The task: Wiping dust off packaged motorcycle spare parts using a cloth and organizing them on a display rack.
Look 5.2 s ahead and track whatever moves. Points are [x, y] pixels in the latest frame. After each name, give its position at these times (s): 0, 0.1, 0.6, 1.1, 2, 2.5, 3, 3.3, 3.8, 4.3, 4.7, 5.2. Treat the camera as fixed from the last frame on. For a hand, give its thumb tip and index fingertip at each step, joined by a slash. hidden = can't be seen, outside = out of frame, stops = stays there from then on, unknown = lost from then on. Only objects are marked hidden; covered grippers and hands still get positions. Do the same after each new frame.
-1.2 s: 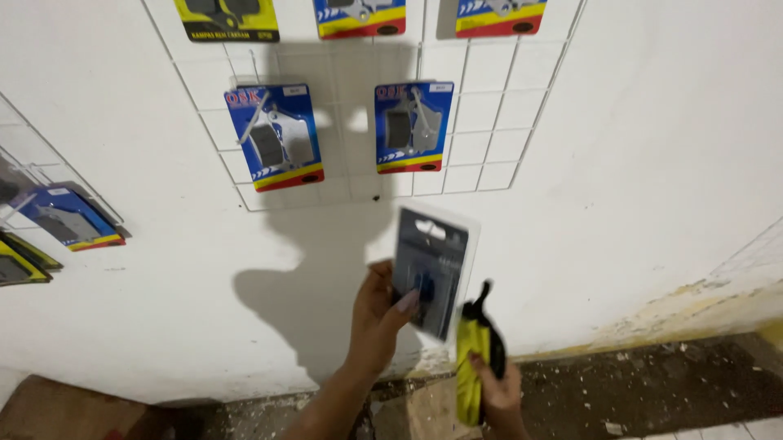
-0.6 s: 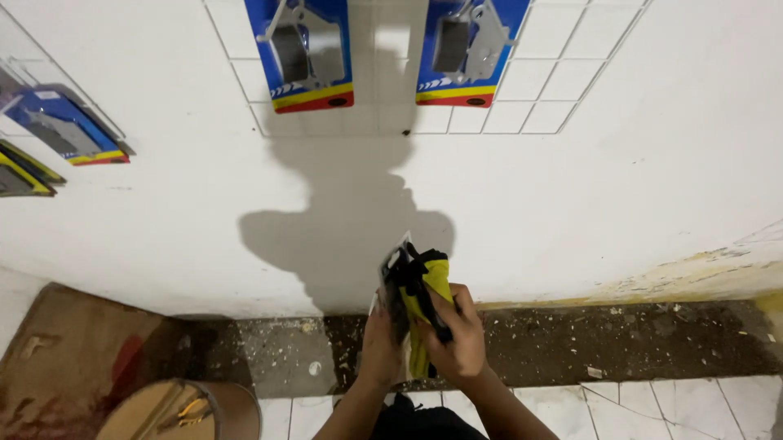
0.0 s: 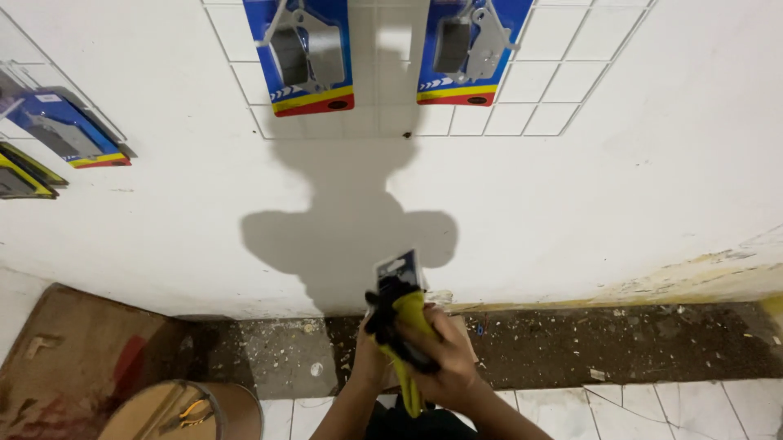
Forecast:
dark blister pack of spare parts: [399, 276] [390, 311] [398, 334] [405, 270] [396, 301] [382, 290] [380, 289] [378, 286] [397, 319] [395, 323] [396, 321] [393, 309]
yellow and black cloth: [405, 340] [420, 308] [419, 309] [410, 333] [428, 321] [407, 355] [431, 328] [421, 342] [434, 308] [433, 312] [434, 308] [430, 329]
left hand: [388, 317]/[395, 307] [388, 317]/[400, 310] [395, 314]/[416, 308] [393, 315]/[406, 310] [380, 319]/[395, 308] [363, 305]/[377, 298] [356, 302]/[369, 303] [357, 305]/[369, 296] [384, 338]/[384, 306] [374, 311]/[385, 329] [373, 314]/[381, 313] [377, 314]/[381, 303]
right hand: [397, 349]/[397, 322] [406, 323]/[409, 306] [409, 320]/[408, 298] [404, 341]/[400, 321] [415, 326]/[416, 306] [405, 368]/[399, 345] [416, 335]/[415, 316] [412, 353]/[407, 336] [425, 323]/[423, 301] [426, 318]/[424, 297] [427, 314]/[424, 290] [425, 336]/[416, 309]

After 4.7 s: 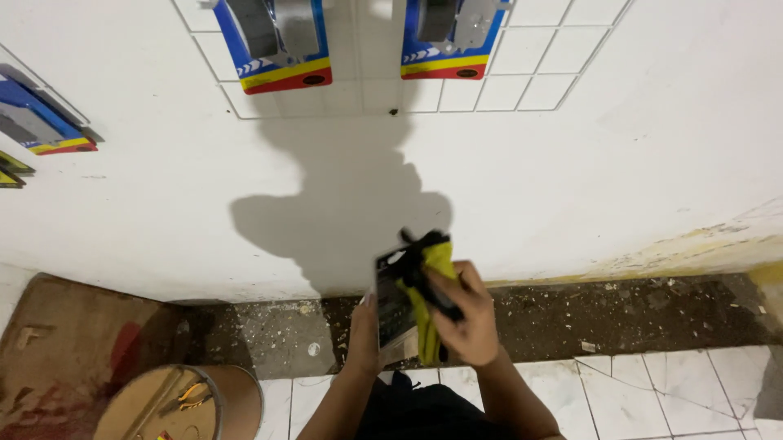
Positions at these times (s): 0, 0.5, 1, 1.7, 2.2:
dark blister pack of spare parts: [393, 306] [390, 294] [396, 322] [393, 330] [402, 264]
yellow and black cloth: [431, 291] [427, 312] [421, 298] [414, 309] [407, 318]
left hand: [371, 299]/[378, 298] [374, 299]/[378, 288] [385, 305]/[397, 294] [381, 298]/[397, 296] [378, 298]/[392, 291]
right hand: [424, 297]/[421, 273] [422, 319]/[413, 292] [424, 304]/[414, 277] [408, 308]/[402, 292] [400, 314]/[395, 299]

